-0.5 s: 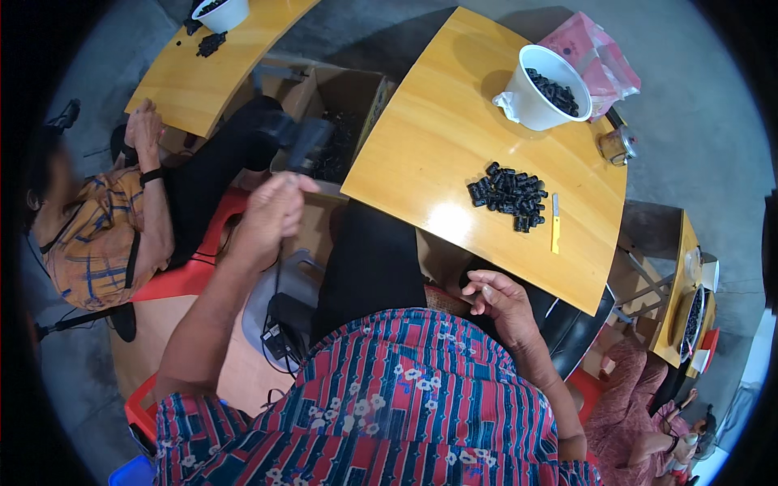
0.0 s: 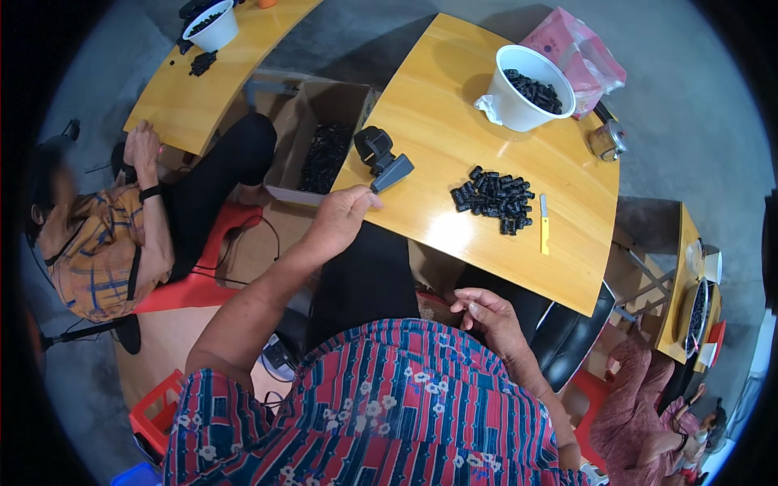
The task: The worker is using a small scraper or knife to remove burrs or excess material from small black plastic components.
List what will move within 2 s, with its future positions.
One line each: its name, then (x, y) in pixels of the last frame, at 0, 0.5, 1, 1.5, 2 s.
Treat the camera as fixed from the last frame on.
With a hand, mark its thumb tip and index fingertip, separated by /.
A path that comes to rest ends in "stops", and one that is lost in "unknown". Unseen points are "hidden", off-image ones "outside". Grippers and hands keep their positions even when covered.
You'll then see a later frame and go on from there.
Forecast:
black wrist camera with strap: (383, 160) (387, 145) (388, 160) (377, 154) (397, 146)
left hand: (372, 194)/(375, 203) (376, 177)/(367, 178) (378, 197)/(373, 179) (362, 183)/(357, 183) (382, 179)/(381, 172)
right hand: (469, 305)/(458, 293) (484, 309)/(472, 298) (624, 303)/(622, 288) (672, 278)/(667, 265) (672, 263)/(668, 252)

